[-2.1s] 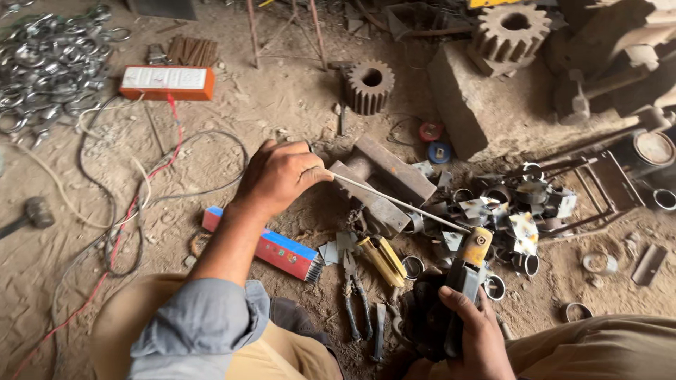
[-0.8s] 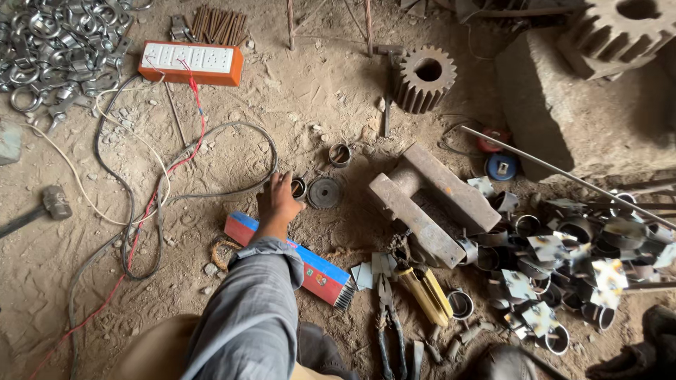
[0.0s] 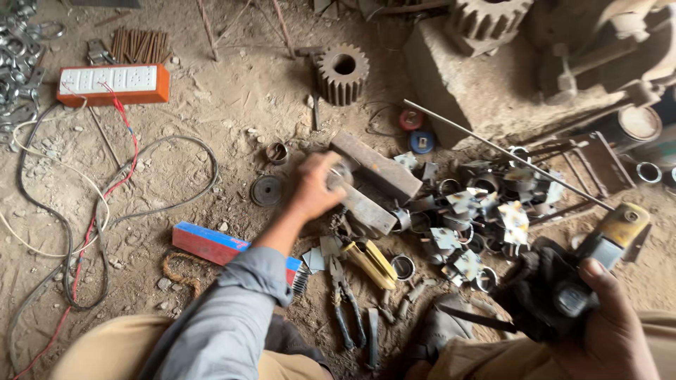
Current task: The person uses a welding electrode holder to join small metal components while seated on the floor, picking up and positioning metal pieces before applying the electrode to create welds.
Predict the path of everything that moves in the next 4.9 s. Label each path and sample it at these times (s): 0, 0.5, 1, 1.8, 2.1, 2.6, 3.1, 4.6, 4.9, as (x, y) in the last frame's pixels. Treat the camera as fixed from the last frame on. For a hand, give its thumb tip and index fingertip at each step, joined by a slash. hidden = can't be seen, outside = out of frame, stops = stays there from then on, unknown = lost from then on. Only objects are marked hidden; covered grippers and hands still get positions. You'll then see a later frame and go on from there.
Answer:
short metal pipe ring: (338, 177) (364, 199) stops
left hand: (339, 186)/(339, 164) (365, 222)/(368, 177) (373, 216)/(365, 182) (372, 216)/(371, 201) (373, 219)/(378, 190) (373, 219)/(378, 192) (373, 217)/(379, 187) (312, 258)/(308, 240) (317, 261)/(306, 229)
right hand: (588, 266)/(547, 253) (590, 271)/(549, 251) (582, 267)/(546, 256) (577, 267)/(546, 257) (577, 268)/(544, 257) (575, 269)/(543, 258) (573, 266)/(541, 254) (570, 266)/(537, 253) (568, 270)/(535, 252)

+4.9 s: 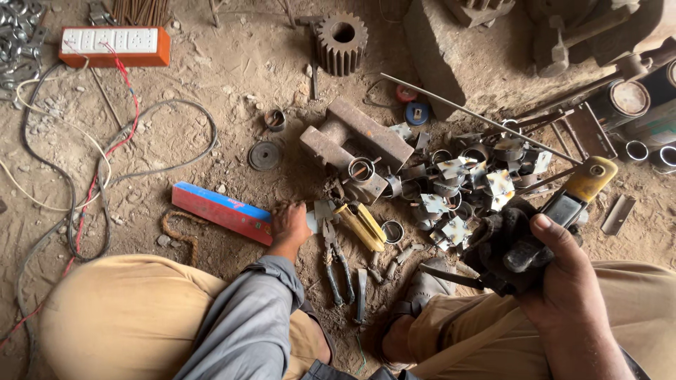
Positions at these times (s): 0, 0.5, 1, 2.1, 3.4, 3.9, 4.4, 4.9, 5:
yellow and black electrode holder: (562, 210) (575, 211) (581, 215) (578, 218) (578, 216) (577, 215) stops
welding electrode rod: (482, 119) (497, 115) (506, 117) (503, 119) stops
small square metal plate: (312, 222) (309, 194) (361, 171) (368, 166) (363, 171) stops
left hand: (311, 231)/(301, 201) (303, 189)/(299, 191) (359, 158)/(358, 153) (361, 182)/(374, 151) (351, 191)/(365, 148) (350, 182)/(364, 144) (351, 186)/(366, 142) stops
right hand: (539, 221)/(512, 211) (549, 223)/(518, 210) (555, 223)/(525, 217) stops

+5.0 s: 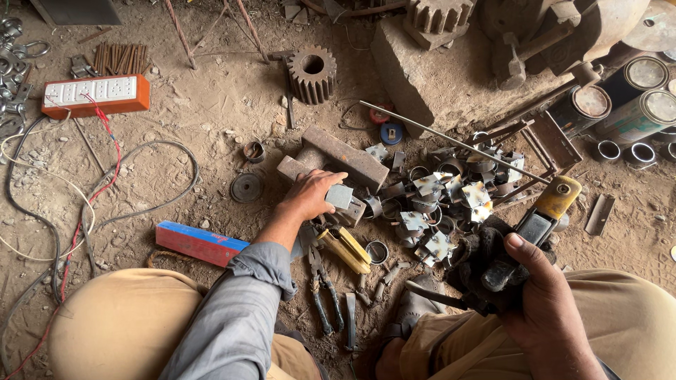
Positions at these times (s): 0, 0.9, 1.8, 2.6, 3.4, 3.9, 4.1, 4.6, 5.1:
yellow and black electrode holder: (534, 227) (537, 228) (535, 229) (527, 230) (534, 238) (506, 312) (508, 341) (488, 341) (482, 338)
welding electrode rod: (455, 142) (456, 143) (454, 144) (442, 149) (450, 152) (432, 186) (440, 230) (420, 248) (414, 248)
dark-handled pliers: (320, 285) (320, 285) (320, 285) (329, 288) (304, 266) (320, 227) stops
left hand: (331, 212)/(345, 172) (329, 211)/(343, 168) (329, 215)/(342, 170) (332, 281)/(312, 288) (307, 247)/(307, 266) (331, 233)/(301, 216) (333, 234)/(303, 218) (330, 236)/(305, 224) (329, 236)/(307, 228)
right hand: (513, 239)/(491, 235) (514, 240)/(492, 236) (514, 241)/(493, 236) (506, 242)/(484, 229) (509, 246)/(486, 237) (465, 322)/(503, 292) (459, 355)/(503, 321) (448, 356)/(487, 320) (443, 356)/(481, 319)

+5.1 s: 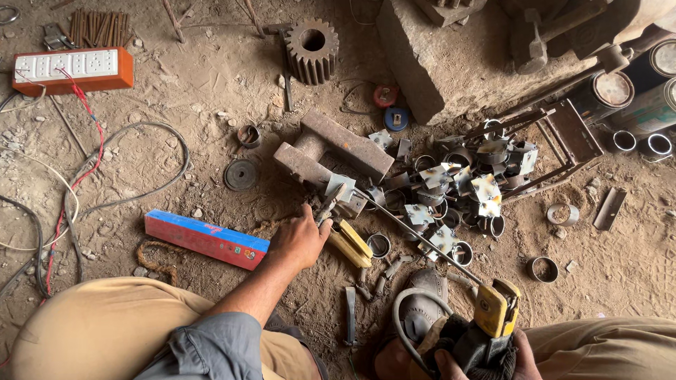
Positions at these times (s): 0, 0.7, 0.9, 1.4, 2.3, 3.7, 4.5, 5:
yellow and black electrode holder: (486, 332) (495, 332) (482, 333) (484, 335) (473, 338) (476, 340) (492, 329) (474, 349)
right hand: (444, 350)/(485, 313) (454, 348)/(494, 314) (454, 347)/(482, 314) (444, 348)/(485, 311) (452, 354)/(485, 318) (483, 339)/(479, 312) (448, 352)/(488, 310) (456, 357)/(494, 315)

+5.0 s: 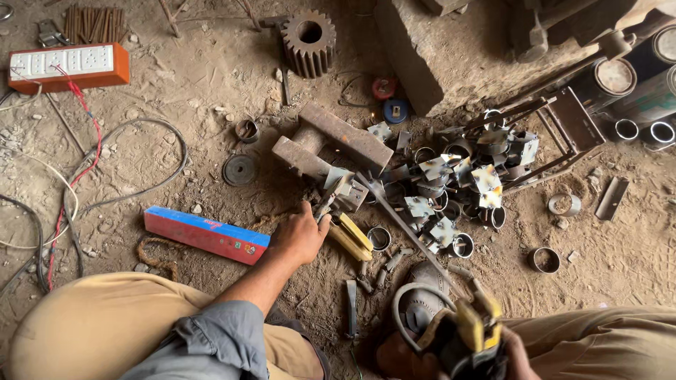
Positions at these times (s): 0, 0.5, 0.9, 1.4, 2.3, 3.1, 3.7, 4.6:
yellow and black electrode holder: (474, 340) (478, 328) (506, 316) (484, 323) (491, 326) (488, 325) (490, 324) (508, 308)
welding electrode rod: (412, 235) (414, 234) (436, 223) (415, 231) (418, 231) (419, 234) (417, 231) (431, 222)
right hand: (456, 348)/(494, 306) (441, 349)/(477, 307) (461, 335)/(492, 302) (445, 347)/(484, 306) (446, 346)/(485, 307) (447, 351)/(483, 311) (445, 345)/(485, 306) (462, 337)/(494, 306)

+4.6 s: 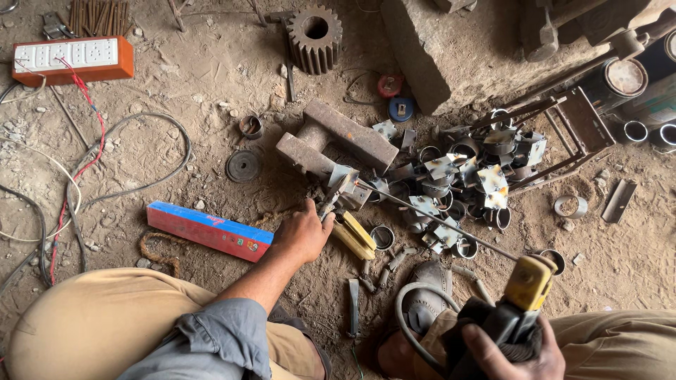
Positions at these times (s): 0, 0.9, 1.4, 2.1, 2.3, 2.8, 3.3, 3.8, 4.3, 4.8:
yellow and black electrode holder: (514, 308) (531, 315) (494, 320) (494, 320) (493, 320) (495, 318) (486, 324) (482, 324) (489, 324) (497, 326)
welding electrode rod: (437, 221) (447, 205) (423, 225) (423, 225) (422, 225) (424, 225) (419, 227) (416, 230) (432, 237) (435, 229)
right hand: (467, 337)/(500, 306) (492, 328)/(508, 308) (450, 339)/(490, 301) (449, 341)/(487, 304) (448, 340)/(489, 303) (454, 338)/(493, 300) (454, 347)/(496, 303) (445, 345)/(486, 300) (448, 348)/(482, 305) (455, 343)/(497, 302)

